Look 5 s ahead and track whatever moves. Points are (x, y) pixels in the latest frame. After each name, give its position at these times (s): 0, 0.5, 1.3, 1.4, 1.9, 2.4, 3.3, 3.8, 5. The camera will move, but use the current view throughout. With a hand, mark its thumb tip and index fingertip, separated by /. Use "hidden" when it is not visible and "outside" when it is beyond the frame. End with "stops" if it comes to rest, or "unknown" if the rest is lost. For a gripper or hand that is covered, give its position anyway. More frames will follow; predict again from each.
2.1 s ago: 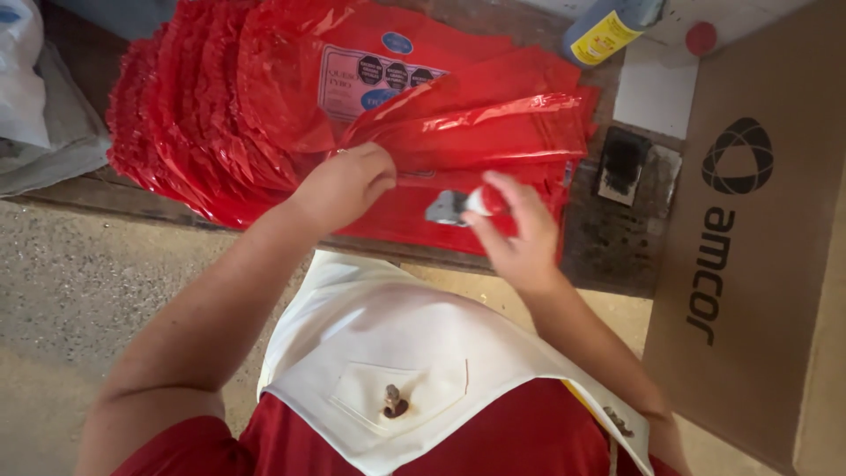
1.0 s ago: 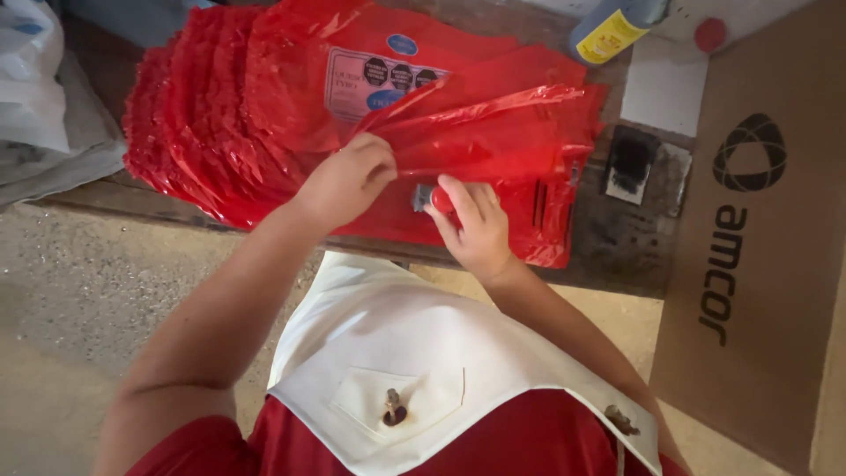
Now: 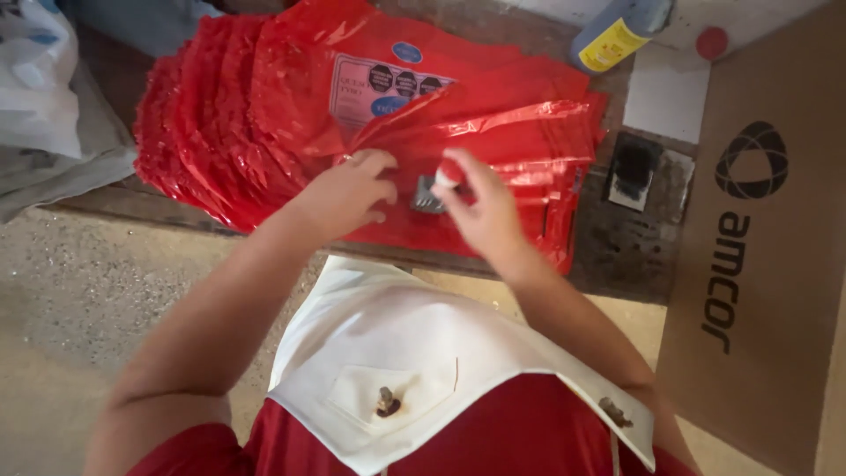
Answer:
metal date stamp with red and white handle: (439, 185) (432, 201) (441, 199) (449, 198) (432, 185) (661, 127) (674, 140) (447, 191) (439, 195)
left hand: (382, 219)/(388, 200) (390, 182)/(382, 171) (394, 189)/(386, 186) (392, 188)/(386, 185) (389, 195)/(388, 171) (372, 175)/(382, 165) (390, 199)/(386, 203) (399, 171)/(393, 165) (395, 175)/(385, 171)
right hand: (434, 189)/(446, 152) (433, 213)/(447, 181) (442, 208)/(456, 172) (450, 205)/(468, 169) (428, 190)/(438, 158) (672, 136)/(720, 107) (685, 141)/(721, 113) (447, 199)/(461, 163) (438, 205)/(453, 173)

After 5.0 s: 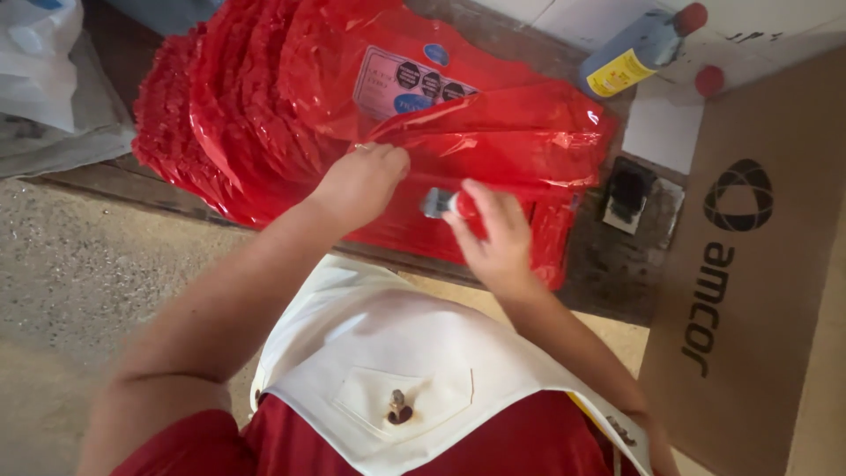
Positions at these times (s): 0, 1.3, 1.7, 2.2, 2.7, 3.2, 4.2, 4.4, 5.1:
metal date stamp with red and white handle: (449, 204) (478, 198) (475, 194) (488, 185) (680, 174) (662, 177) (437, 181) (500, 170) (444, 177)
left hand: (401, 178)/(391, 173) (391, 180)/(392, 167) (376, 174)/(387, 77) (381, 224)/(400, 204) (388, 212)/(394, 205) (397, 186)/(388, 182) (370, 216)/(384, 192) (382, 202)/(379, 192) (372, 211)/(381, 196)
right hand: (446, 213)/(466, 183) (505, 178)/(505, 159) (504, 178)/(499, 163) (520, 172)/(512, 156) (692, 179)/(715, 154) (670, 179)/(703, 161) (438, 186)/(454, 149) (512, 174)/(541, 138) (445, 177)/(463, 139)

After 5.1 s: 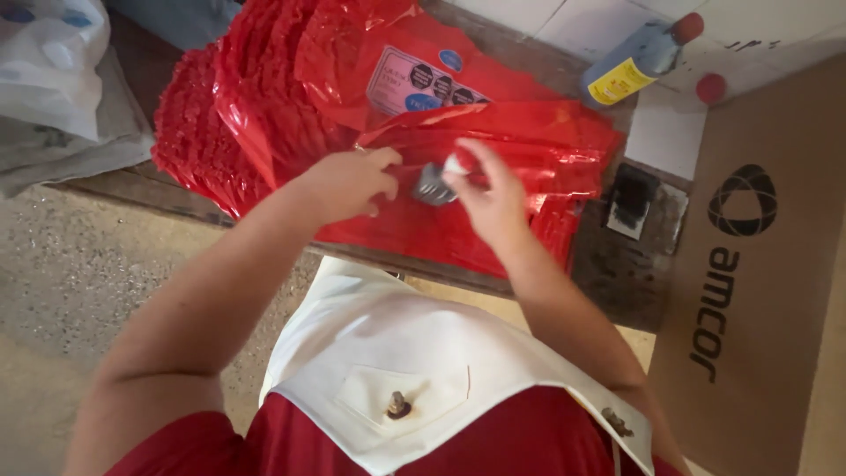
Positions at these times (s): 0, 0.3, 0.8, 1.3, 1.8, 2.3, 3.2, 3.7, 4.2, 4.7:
metal date stamp with red and white handle: (446, 177) (509, 165) (462, 201) (439, 182) (606, 159) (675, 181) (493, 208) (429, 179) (508, 205) (426, 194)
stack of red plastic bags: (394, 127) (393, 126) (398, 130) (399, 133) (401, 134) (404, 135) (392, 141) (392, 136) (390, 143) (393, 149)
left hand: (376, 212)/(385, 197) (396, 198)/(389, 192) (408, 172)/(404, 170) (391, 207)/(394, 205) (385, 212)/(389, 203) (394, 194)/(392, 198) (405, 160)/(397, 153) (369, 170)/(383, 170) (394, 186)/(389, 180) (381, 175)/(386, 168)
right hand: (447, 177)/(464, 140) (525, 166)/(552, 130) (464, 210)/(483, 176) (433, 189)/(446, 158) (611, 169)/(655, 143) (686, 184)/(717, 160) (501, 216)/(523, 180) (427, 185)/(440, 153) (519, 209)/(552, 173) (422, 200)/(434, 169)

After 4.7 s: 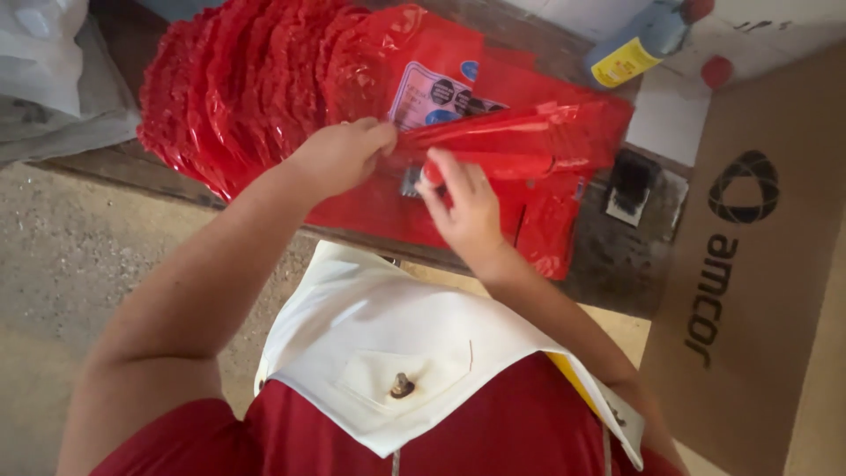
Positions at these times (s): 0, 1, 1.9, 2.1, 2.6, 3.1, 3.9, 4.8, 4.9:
metal date stamp with red and white handle: (423, 177) (669, 164) (415, 186) (425, 173) (447, 199) (432, 175) (437, 193) (681, 168) (673, 167)
left hand: (377, 158)/(382, 151) (379, 164)/(373, 163) (365, 150)/(368, 141) (367, 184)/(372, 179) (374, 169)/(374, 165) (358, 223)/(372, 198) (365, 158)/(365, 146) (383, 194)/(378, 190) (382, 186)/(380, 185)
right hand: (419, 184)/(432, 151) (677, 167)/(706, 143) (415, 194)/(424, 165) (424, 173)/(435, 133) (448, 207)/(469, 166) (439, 172)/(452, 133) (434, 201)/(447, 173) (690, 173)/(721, 147) (683, 171)/(715, 147)

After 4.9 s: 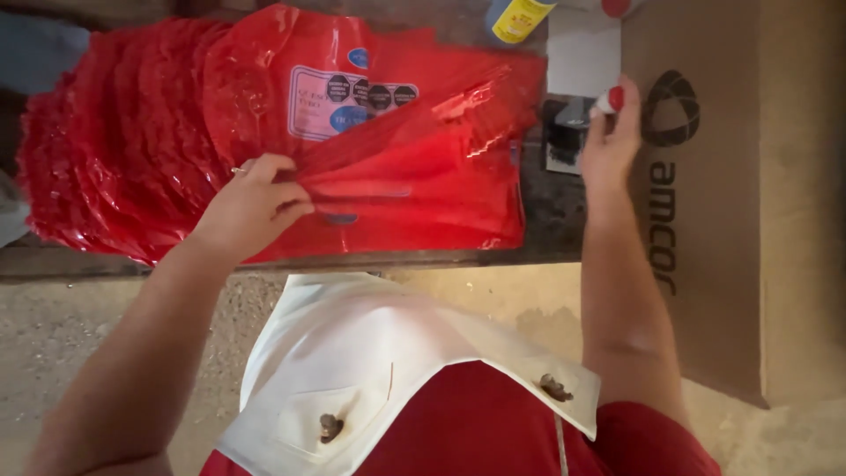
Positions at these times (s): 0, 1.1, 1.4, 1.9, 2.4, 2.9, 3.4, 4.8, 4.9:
metal date stamp with red and white handle: (592, 110) (389, 203) (420, 177) (395, 209) (470, 186) (399, 192) (639, 100) (394, 207) (393, 201)
left hand: (307, 207)/(306, 205) (346, 203)/(343, 164) (349, 239)/(348, 220) (342, 176)/(338, 169) (358, 214)/(353, 206) (368, 224)/(371, 214) (346, 246)/(350, 223) (345, 242)/(346, 212) (345, 240)/(343, 215)
right hand: (603, 111)/(625, 80) (389, 214)/(394, 183) (426, 180)/(441, 138) (397, 219)/(402, 190) (481, 185)/(507, 140) (404, 194)/(411, 151) (646, 109)/(685, 71) (391, 216)/(396, 189) (395, 208)/(398, 176)

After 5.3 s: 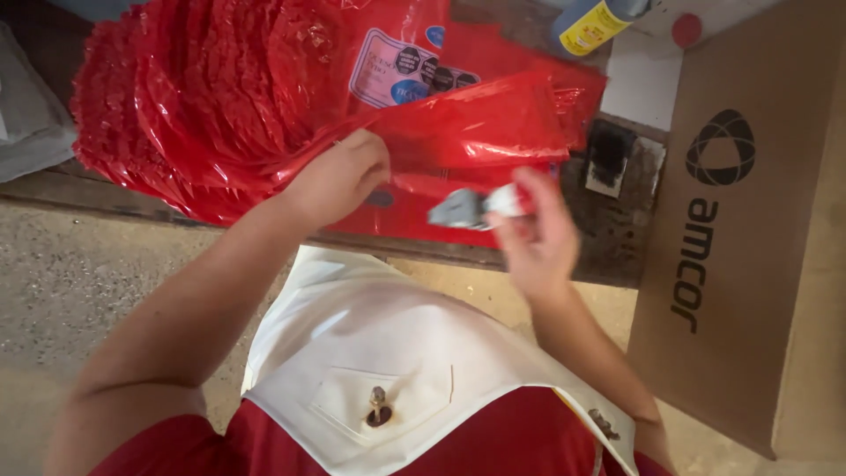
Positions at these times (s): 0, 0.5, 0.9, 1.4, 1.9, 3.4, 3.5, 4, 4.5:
metal date stamp with red and white handle: (481, 206) (459, 177) (449, 205) (511, 154) (664, 131) (502, 178) (511, 194) (439, 192) (670, 134)
left hand: (390, 176)/(387, 171) (382, 229)/(390, 207) (392, 171)/(388, 165) (382, 232)/(389, 209) (391, 217)/(389, 218) (391, 209)/(387, 201) (397, 195)/(395, 188) (388, 241)/(394, 216) (392, 202)/(389, 203)
right hand: (490, 215)/(520, 175) (467, 177)/(488, 137) (455, 214)/(473, 178) (524, 149)/(551, 114) (674, 136)/(708, 107) (507, 183)/(544, 145) (520, 198)/(561, 160) (436, 197)/(449, 159) (684, 141)/(727, 116)

